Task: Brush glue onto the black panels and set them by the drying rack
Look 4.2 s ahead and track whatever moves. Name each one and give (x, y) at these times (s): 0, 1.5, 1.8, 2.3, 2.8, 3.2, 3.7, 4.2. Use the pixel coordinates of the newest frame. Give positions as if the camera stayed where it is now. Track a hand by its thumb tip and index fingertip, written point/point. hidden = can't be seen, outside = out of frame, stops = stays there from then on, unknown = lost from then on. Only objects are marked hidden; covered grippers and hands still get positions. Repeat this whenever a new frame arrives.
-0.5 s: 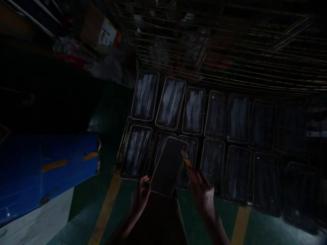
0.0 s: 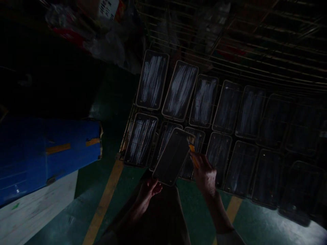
black rounded panel with tan edging: (173, 157) (170, 157) (170, 158) (168, 157) (168, 155) stops
yellow-handled glue brush: (193, 149) (166, 196) (171, 186) (186, 146) (162, 189) (174, 157) (169, 159) (168, 177)
right hand: (197, 163)/(190, 154) (175, 207)/(167, 199) (178, 202)/(169, 191) (189, 158)/(183, 150) (168, 199)/(161, 194) (179, 161)/(176, 158) (174, 169)/(167, 164) (176, 184)/(171, 179)

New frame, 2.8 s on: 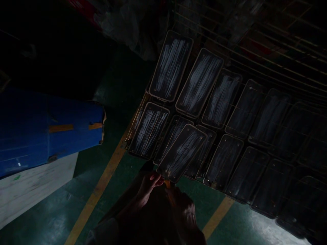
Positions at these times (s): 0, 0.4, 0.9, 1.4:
yellow-handled glue brush: (168, 185) (185, 154) (179, 156) (176, 174)
right hand: (173, 196)/(166, 190) (190, 160)/(187, 156) (183, 167)/(176, 161) (183, 183)/(179, 177)

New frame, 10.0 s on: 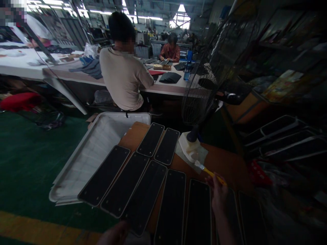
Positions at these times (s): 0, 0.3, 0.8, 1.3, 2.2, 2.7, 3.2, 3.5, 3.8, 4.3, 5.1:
yellow-handled glue brush: (208, 172) (189, 157) (177, 134) (174, 130) (174, 131) (170, 152) (171, 148) (172, 132) (171, 132) (161, 159) (165, 137)
right hand: (213, 175)/(215, 174) (189, 158)/(190, 156) (175, 134)/(176, 133) (173, 130)/(174, 130) (173, 132)/(173, 132) (171, 155)/(169, 153) (171, 151)/(170, 150) (171, 132)/(170, 131) (170, 132)/(170, 132) (162, 162)/(160, 159) (165, 138)/(163, 136)

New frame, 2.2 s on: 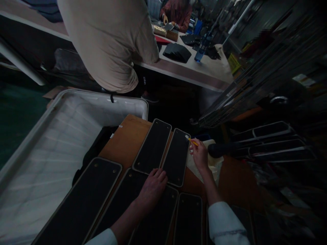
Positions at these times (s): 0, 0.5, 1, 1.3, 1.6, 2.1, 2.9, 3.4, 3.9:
yellow-handled glue brush: (193, 142) (189, 178) (193, 175) (192, 144) (188, 141) (178, 193) (179, 149) (177, 176) (177, 169)
left hand: (165, 184)/(167, 181) (165, 184)/(166, 182) (165, 185)/(167, 181) (165, 184)/(168, 180) (165, 184)/(167, 180) (165, 184)/(166, 181) (161, 185)/(164, 180) (161, 186)/(164, 181) (158, 185)/(162, 179)
right hand: (192, 143)/(190, 141) (192, 184)/(187, 178) (196, 181)/(191, 176) (191, 144)/(188, 141) (188, 143)/(185, 140) (183, 201)/(176, 194) (180, 151)/(175, 147) (180, 185)/(174, 179) (180, 176)/(175, 171)

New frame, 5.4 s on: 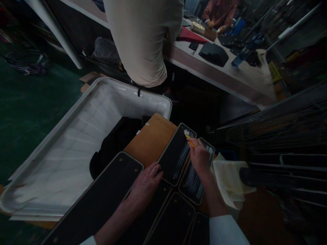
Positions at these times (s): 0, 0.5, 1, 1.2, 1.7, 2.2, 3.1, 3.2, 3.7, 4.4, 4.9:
yellow-handled glue brush: (190, 141) (181, 180) (182, 144) (170, 168) (168, 186) (158, 227) (95, 225) outside (97, 214) outside (82, 208)
left hand: (157, 180)/(163, 174) (157, 178)/(164, 175) (157, 178)/(163, 174) (158, 178)/(163, 175) (154, 179)/(159, 177) outside/(66, 231) outside outside outside outside outside
right hand: (191, 145)/(187, 140) (183, 187)/(177, 180) (184, 148)/(179, 142) (175, 177)/(167, 170) (173, 195)/(165, 187) (158, 243)/(153, 230) (97, 244)/(91, 226) outside (92, 235)/(91, 217) outside (78, 225)/(76, 210)

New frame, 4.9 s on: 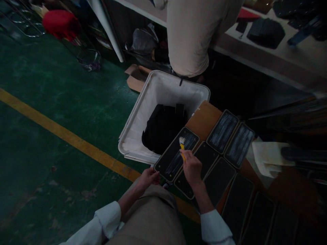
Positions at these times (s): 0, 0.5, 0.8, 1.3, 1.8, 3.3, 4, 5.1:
yellow-handled glue brush: (183, 150) (172, 169) (192, 143) (168, 176) (223, 172) (203, 192) (171, 164) (187, 184)
left hand: (162, 171)/(158, 174) (162, 171)/(159, 174) (161, 171)/(158, 174) (161, 171)/(158, 174) (177, 189)/(172, 192) (182, 190)/(179, 193) (159, 168)/(156, 170) (157, 169)/(154, 170)
right hand: (184, 157)/(179, 151) (177, 173)/(173, 170) (193, 147)/(190, 143) (171, 182)/(165, 178) (223, 180)/(220, 173) (207, 202)/(201, 196) (173, 172)/(168, 167) (191, 193)/(187, 187)

